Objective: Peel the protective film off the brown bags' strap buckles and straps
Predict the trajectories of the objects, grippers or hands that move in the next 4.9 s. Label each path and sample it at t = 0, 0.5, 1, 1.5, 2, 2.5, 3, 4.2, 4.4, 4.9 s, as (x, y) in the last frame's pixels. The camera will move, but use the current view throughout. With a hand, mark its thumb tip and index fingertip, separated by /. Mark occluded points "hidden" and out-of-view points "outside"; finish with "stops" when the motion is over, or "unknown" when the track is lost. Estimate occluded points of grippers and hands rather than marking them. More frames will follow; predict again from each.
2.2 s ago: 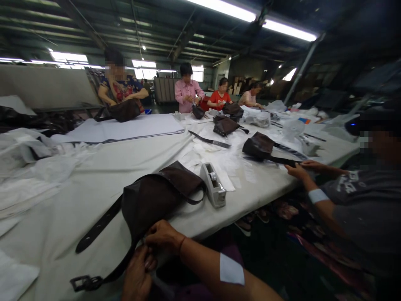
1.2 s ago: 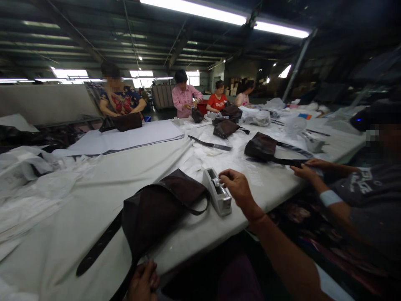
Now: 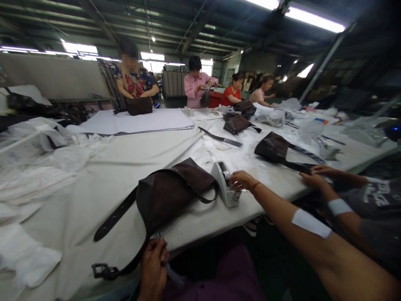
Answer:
narrow clear film strip: (172, 273) (171, 273) (173, 273) (173, 269) (158, 283) (152, 253) (159, 275) (167, 287) (166, 289) (167, 292)
piece of clear tape: (229, 181) (237, 192) (238, 194) (214, 223) (153, 246) hidden hidden hidden hidden hidden
left hand: (166, 237)/(160, 243) (165, 237)/(159, 242) (166, 237)/(159, 243) (163, 236)/(158, 246) (156, 244)/(154, 253) (155, 245)/(158, 246) (150, 247)/(153, 253) (154, 246)/(153, 250) (154, 247)/(154, 252) (156, 247)/(155, 254)
right hand: (227, 174)/(230, 178) (239, 189)/(243, 189) (239, 196)/(242, 198) (210, 224)/(212, 227) (153, 247)/(160, 250) (153, 244)/(156, 250) (156, 241)/(160, 243) (164, 244)/(160, 242) (161, 241)/(163, 248) (164, 231)/(165, 249)

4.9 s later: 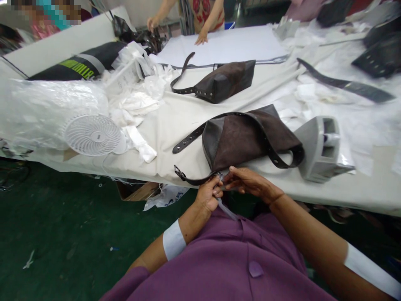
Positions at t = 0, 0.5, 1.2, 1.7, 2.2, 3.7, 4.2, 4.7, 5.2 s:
brown bag with black buckle strap: (246, 139) (249, 138) (249, 137) (246, 142) (247, 143) (247, 140) (248, 139) (253, 143) (248, 142)
narrow clear film strip: (224, 207) (227, 208) (230, 213) (227, 220) (231, 219) (245, 211) (246, 212) (244, 211) (242, 211)
left hand: (221, 176)/(217, 180) (222, 176)/(218, 180) (223, 180)/(222, 181) (217, 183)/(217, 185) (220, 183)/(218, 185) (222, 184)/(222, 184) (229, 194)/(223, 195) (244, 197)/(244, 207) (232, 191)/(231, 188)
right hand: (228, 168)/(225, 180) (231, 186)/(229, 185) (224, 177)/(227, 184) (216, 180)/(216, 182) (217, 178)/(220, 183) (226, 176)/(231, 182) (232, 177)/(233, 179) (231, 185)/(229, 185) (228, 179)/(230, 183)

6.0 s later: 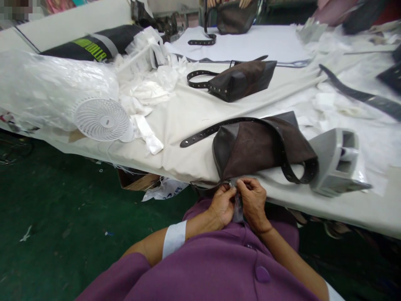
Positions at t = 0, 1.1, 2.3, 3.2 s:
narrow clear film strip: (237, 205) (230, 217) (239, 208) (237, 203)
left hand: (239, 189)/(234, 186) (236, 192)/(233, 195) (232, 192)/(230, 194) (230, 193)/(233, 186)
right hand: (239, 181)/(239, 182) (228, 189)/(237, 195) (230, 184)/(231, 190) (237, 190)/(234, 188)

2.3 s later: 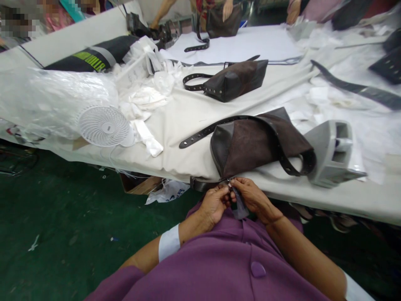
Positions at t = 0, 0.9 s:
left hand: (231, 188)/(229, 190) (229, 189)/(232, 182)
right hand: (228, 181)/(230, 186) (236, 186)/(233, 184)

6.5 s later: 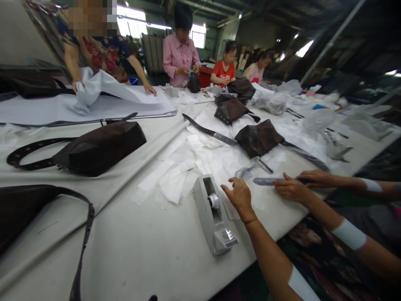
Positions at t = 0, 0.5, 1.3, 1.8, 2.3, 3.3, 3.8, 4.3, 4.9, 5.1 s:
long translucent plastic sleeve: (238, 182) (247, 190) (243, 300) outside (218, 300) outside outside outside outside outside
right hand: (224, 185)/(228, 182) (257, 180)/(261, 181) outside unknown

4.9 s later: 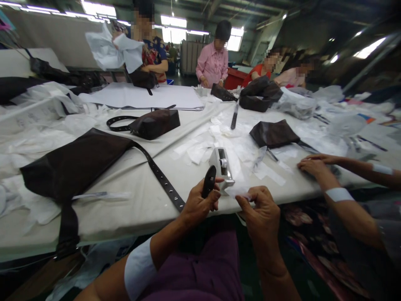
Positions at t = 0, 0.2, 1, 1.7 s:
brown bag with black buckle strap: (75, 164) (77, 164) (64, 167) (67, 169)
long translucent plastic sleeve: (237, 193) (248, 194) (242, 193) (238, 198)
left hand: (221, 190)/(222, 183) (215, 189)/(220, 183) (212, 186)/(206, 186) (205, 192)/(201, 192)
right hand: (239, 194)/(243, 202) (246, 192)/(251, 198) (234, 193)/(236, 193) (230, 196)/(229, 195)

